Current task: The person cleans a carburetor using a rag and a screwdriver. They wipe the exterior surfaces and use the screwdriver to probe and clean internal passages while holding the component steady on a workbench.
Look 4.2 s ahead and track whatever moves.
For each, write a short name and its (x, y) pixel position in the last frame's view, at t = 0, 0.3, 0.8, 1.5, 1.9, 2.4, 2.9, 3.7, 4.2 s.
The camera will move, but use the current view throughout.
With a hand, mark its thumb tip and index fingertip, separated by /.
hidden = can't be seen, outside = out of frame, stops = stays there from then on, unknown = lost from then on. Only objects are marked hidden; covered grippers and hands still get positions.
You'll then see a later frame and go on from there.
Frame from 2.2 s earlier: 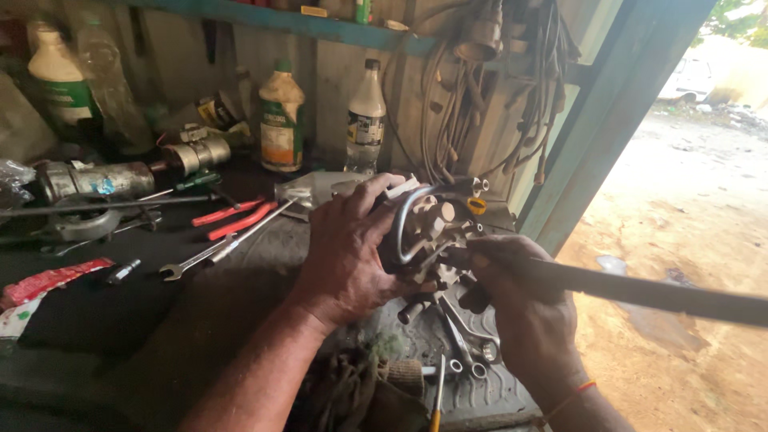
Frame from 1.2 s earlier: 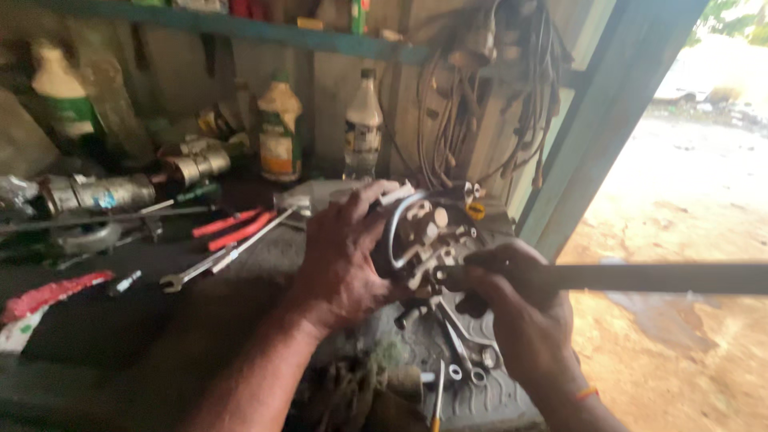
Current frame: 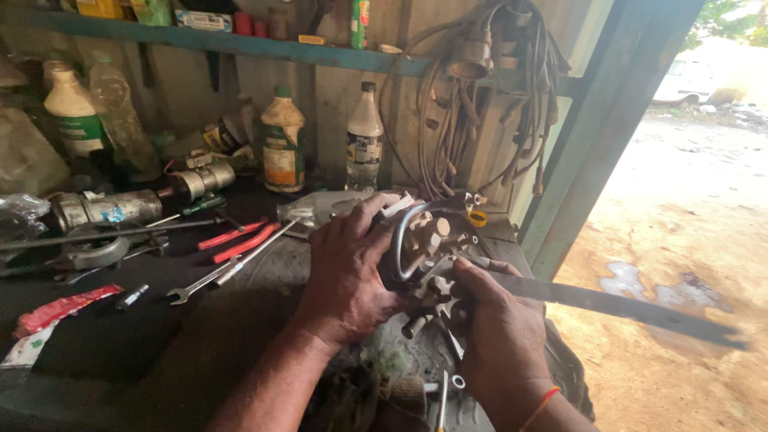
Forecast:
long flat hacksaw blade: (594, 301) (585, 309) (589, 302) (594, 313) (585, 307) (609, 290) (552, 356) hidden hidden
right hand: (466, 266)/(468, 264) (468, 267)/(472, 268) (470, 261)/(465, 266) (480, 265)/(481, 268) (471, 264)/(468, 270) (482, 258)/(475, 251) (501, 269)/(492, 240) (558, 367)/(534, 317) (469, 291)/(462, 257)

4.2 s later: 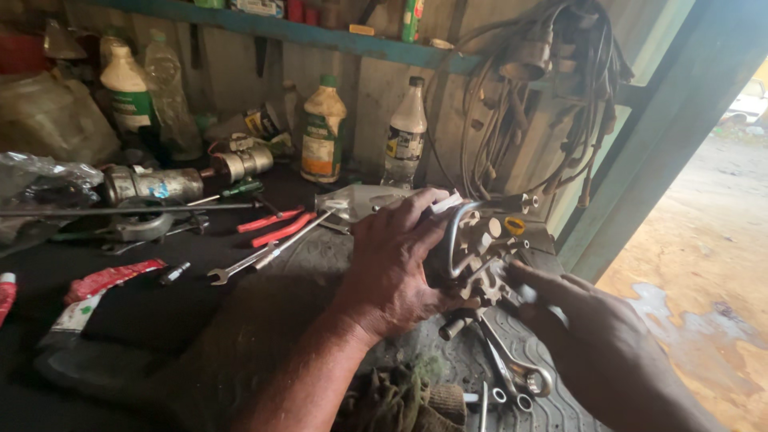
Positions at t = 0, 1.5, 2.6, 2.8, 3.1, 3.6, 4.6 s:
metal carburetor with curved black hose: (478, 257) (474, 263) (476, 266) (476, 260) (475, 257) (471, 264) (459, 263)
small metal scraping tool: (526, 294) (484, 299) (496, 301) (497, 292) (494, 288) (517, 312) (514, 312)
left hand: (482, 307)/(462, 207) (486, 313)/(466, 212) (495, 307)/(472, 205) (491, 304)/(468, 212) (494, 304)/(466, 208) (482, 307)/(467, 206) (441, 307)/(458, 200)
right hand: (516, 304)/(509, 267) (502, 311)/(493, 287) (505, 315)/(499, 287) (505, 298)/(500, 275) (500, 298)/(495, 271) (520, 324)/(516, 292) (517, 322)/(514, 290)

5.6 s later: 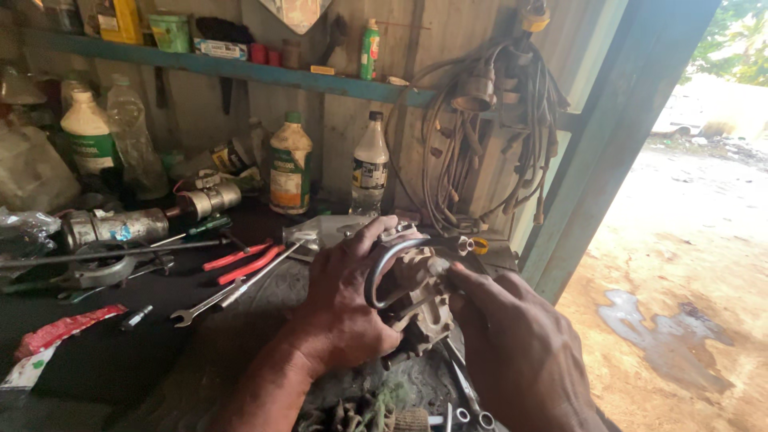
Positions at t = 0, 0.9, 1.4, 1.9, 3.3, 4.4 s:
metal carburetor with curved black hose: (416, 292) (419, 294) (420, 297) (421, 296) (416, 284) (410, 276)
dirty olive-green rag: (366, 415) (366, 415) (366, 415) (366, 415) (366, 415) (412, 365)
small metal scraping tool: (442, 271) (440, 274) (443, 276) (455, 283) hidden hidden
left hand: (421, 329)/(418, 235) (426, 313)/(411, 227) (430, 303)/(415, 231) (419, 317)/(413, 234) (396, 309)/(402, 222) (394, 316)/(382, 213)
right hand: (459, 301)/(454, 265) (458, 311)/(448, 273) (453, 312)/(446, 280) (464, 312)/(463, 275) (471, 372)/(452, 333) (486, 345)/(487, 323)

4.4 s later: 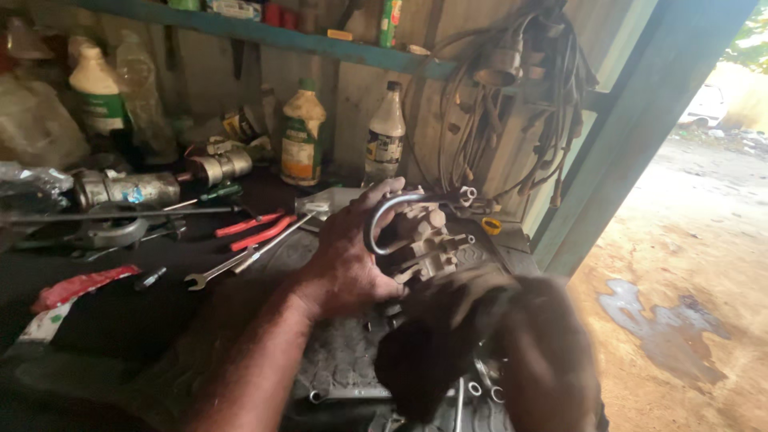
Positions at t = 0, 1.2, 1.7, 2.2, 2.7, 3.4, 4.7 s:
metal carburetor with curved black hose: (426, 248) (397, 230) (411, 243) (423, 257) (427, 269) (420, 254) (414, 248)
dirty olive-green rag: (442, 330) (428, 263) (430, 282) (467, 310) (470, 310) (485, 321) (410, 295)
left hand: (407, 288)/(400, 183) (392, 281)/(404, 213) (415, 217)/(421, 211) (417, 236)/(417, 204) (432, 231)/(415, 190) (407, 207)/(419, 198) (402, 206)/(403, 192)
right hand: (502, 319)/(505, 297) (417, 293)/(424, 249) (405, 292)/(423, 260) (464, 316)/(449, 308) (476, 268)/(495, 261) (506, 292)/(486, 296) (406, 308)/(416, 265)

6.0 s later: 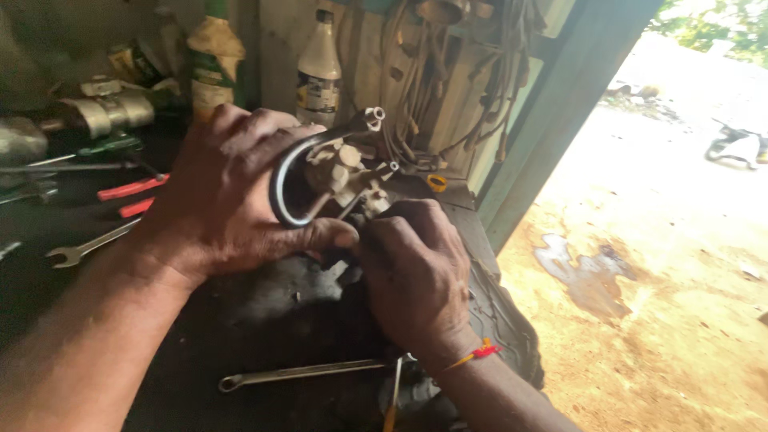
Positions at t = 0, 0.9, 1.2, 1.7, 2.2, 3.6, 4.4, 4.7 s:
metal carburetor with curved black hose: (346, 194) (337, 182) (323, 182) (296, 188) (303, 175) (309, 192) stops
dirty olive-green rag: (366, 246) (372, 262) (362, 254) (427, 261) (354, 220) (342, 242) stops
left hand: (346, 247)/(315, 130) (368, 239)/(314, 137) (369, 212)/(291, 85) (303, 173)/(253, 92) (319, 197)/(293, 99) (333, 205)/(279, 102) (334, 215)/(284, 97) (336, 213)/(285, 91)
right hand: (357, 240)/(370, 229) (373, 230)/(388, 213) (370, 228)/(371, 194) (471, 217)/(469, 189) (347, 218)/(367, 159) (338, 253)/(348, 230) (341, 249)/(360, 231) (342, 250)/(361, 231)

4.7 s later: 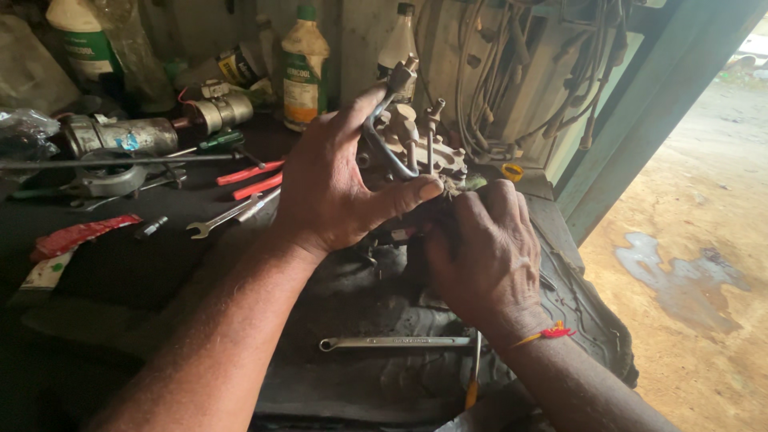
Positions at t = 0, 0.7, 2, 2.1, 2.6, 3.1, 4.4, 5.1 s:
dirty olive-green rag: (434, 228) (434, 229) (452, 235) (456, 237) (480, 240) (460, 225) (453, 197) (483, 247)
left hand: (437, 193)/(392, 80) (435, 194)/(391, 87) (438, 208)/(396, 90) (443, 223)/(407, 97) (435, 212)/(400, 88) (449, 232)/(409, 88) (420, 176)/(377, 83) (390, 160)/(365, 85)
right hand: (433, 231)/(453, 214) (430, 232)/(452, 215) (448, 212)/(452, 163) (455, 202)/(449, 173) (512, 181)/(492, 157) (455, 213)/(467, 184) (437, 219)/(453, 190) (495, 221)/(495, 193)

